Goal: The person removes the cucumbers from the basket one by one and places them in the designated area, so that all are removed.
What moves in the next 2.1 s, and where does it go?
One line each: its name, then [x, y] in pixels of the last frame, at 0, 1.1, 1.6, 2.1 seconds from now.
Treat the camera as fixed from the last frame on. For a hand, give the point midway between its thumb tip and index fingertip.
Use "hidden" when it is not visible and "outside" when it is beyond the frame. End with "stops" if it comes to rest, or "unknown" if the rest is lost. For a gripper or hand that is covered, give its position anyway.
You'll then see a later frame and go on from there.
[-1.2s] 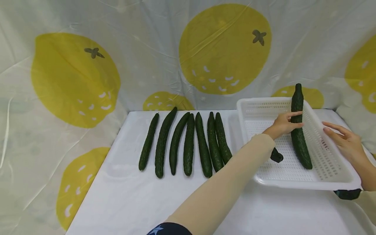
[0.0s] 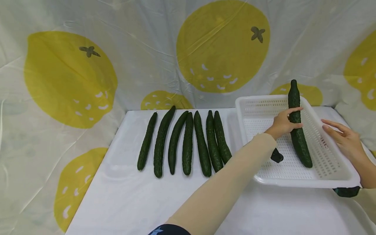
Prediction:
dark green cucumber: [296, 123] [306, 116] [305, 111] hidden
left hand: [301, 116] [310, 104] [308, 97] unknown

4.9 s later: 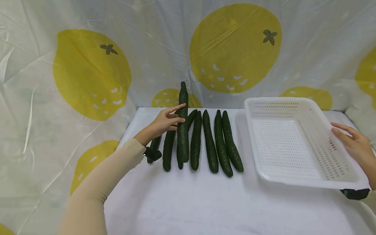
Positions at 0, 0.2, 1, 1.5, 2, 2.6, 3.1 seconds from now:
dark green cucumber: [183, 122] [175, 123] [156, 125] [146, 128] [141, 132] [139, 135] hidden
left hand: [181, 111] [173, 112] [152, 116] [145, 120] [139, 124] [139, 128] unknown

